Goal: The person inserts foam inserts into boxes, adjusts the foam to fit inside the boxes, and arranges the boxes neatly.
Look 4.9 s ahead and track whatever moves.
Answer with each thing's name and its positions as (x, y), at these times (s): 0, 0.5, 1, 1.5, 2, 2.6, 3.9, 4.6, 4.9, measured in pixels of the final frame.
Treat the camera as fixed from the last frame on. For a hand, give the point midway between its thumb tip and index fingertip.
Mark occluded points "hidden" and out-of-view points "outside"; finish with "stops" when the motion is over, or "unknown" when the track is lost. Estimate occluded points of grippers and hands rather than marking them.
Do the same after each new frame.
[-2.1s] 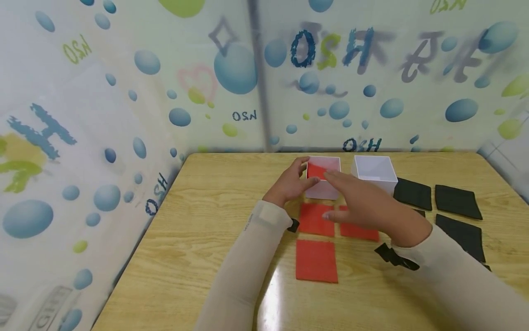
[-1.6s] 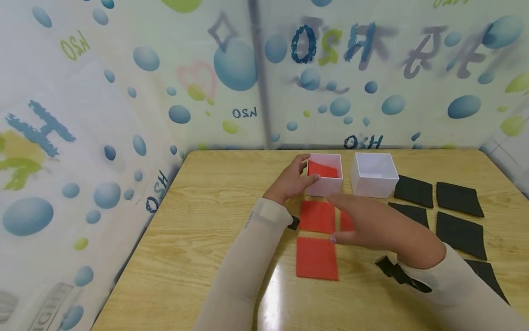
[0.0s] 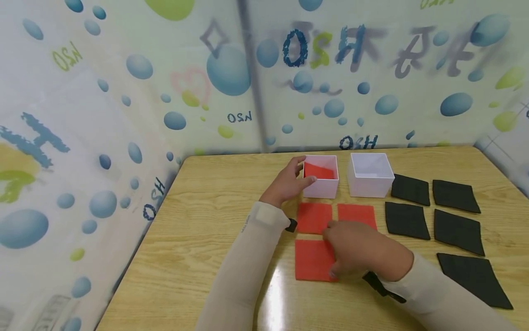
red foam square: (315, 260) (315, 260) (315, 260) (315, 261) (315, 260) (316, 258) (324, 232) (326, 205) (328, 196)
right hand: (324, 261) (325, 263) (324, 264) (323, 267) (324, 266) (326, 259) (331, 227) (335, 204) (337, 194)

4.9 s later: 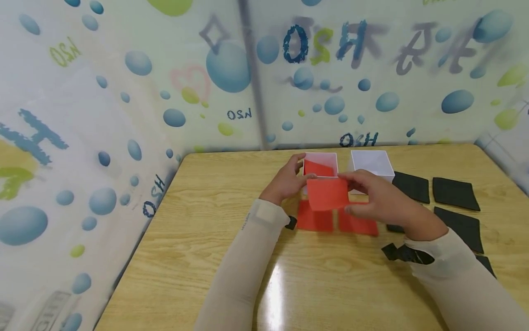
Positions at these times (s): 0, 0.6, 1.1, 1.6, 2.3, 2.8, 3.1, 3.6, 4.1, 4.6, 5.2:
red foam square: (328, 194) (327, 170) (326, 161) (324, 161) (321, 162) (321, 163) (320, 163) (319, 163) (317, 164) stops
right hand: (337, 192) (333, 168) (331, 160) (328, 160) (324, 161) (324, 164) (326, 165) (320, 174) (318, 184) (313, 185) (311, 184)

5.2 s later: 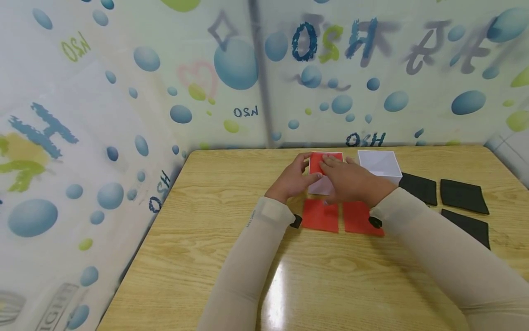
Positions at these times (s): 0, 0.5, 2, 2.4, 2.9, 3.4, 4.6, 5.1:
right hand: (317, 183) (317, 184) (313, 184) (313, 182) (319, 184) (319, 190) (324, 212) (324, 218)

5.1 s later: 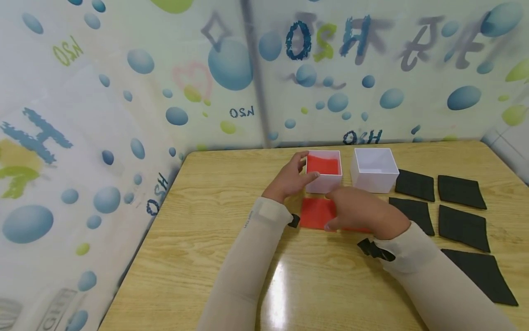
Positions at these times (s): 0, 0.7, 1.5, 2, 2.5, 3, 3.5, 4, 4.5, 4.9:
red foam square: (317, 213) (318, 213) (317, 214) (318, 213) (321, 207) (331, 197) (331, 179) (330, 168) (327, 158) (326, 160)
right hand: (322, 217) (322, 222) (323, 222) (323, 217) (322, 210) (336, 201) (337, 184) (335, 174) (332, 163) (330, 164)

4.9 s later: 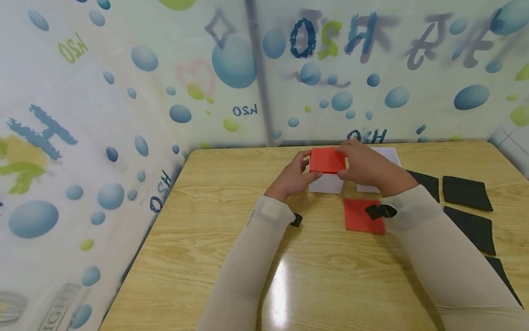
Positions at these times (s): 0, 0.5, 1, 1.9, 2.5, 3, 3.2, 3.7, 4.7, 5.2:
right hand: (333, 164) (331, 168) (319, 171) (315, 177) (312, 179) (313, 180) (313, 178) (311, 176) (315, 179) (316, 178)

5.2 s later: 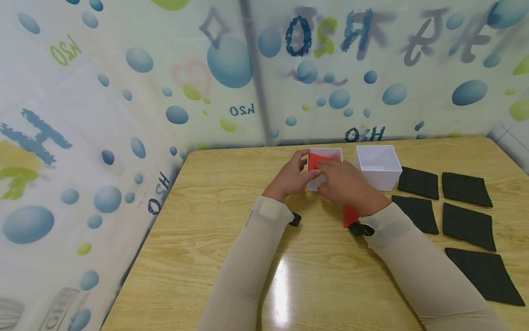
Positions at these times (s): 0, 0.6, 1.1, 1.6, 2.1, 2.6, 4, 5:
red foam square: (350, 215) (350, 215) (350, 215) (350, 215) (350, 215) (362, 213) (358, 205) (346, 177)
right hand: (314, 177) (320, 167) (327, 169) (342, 194) (365, 212) (368, 226) (356, 206) (348, 177)

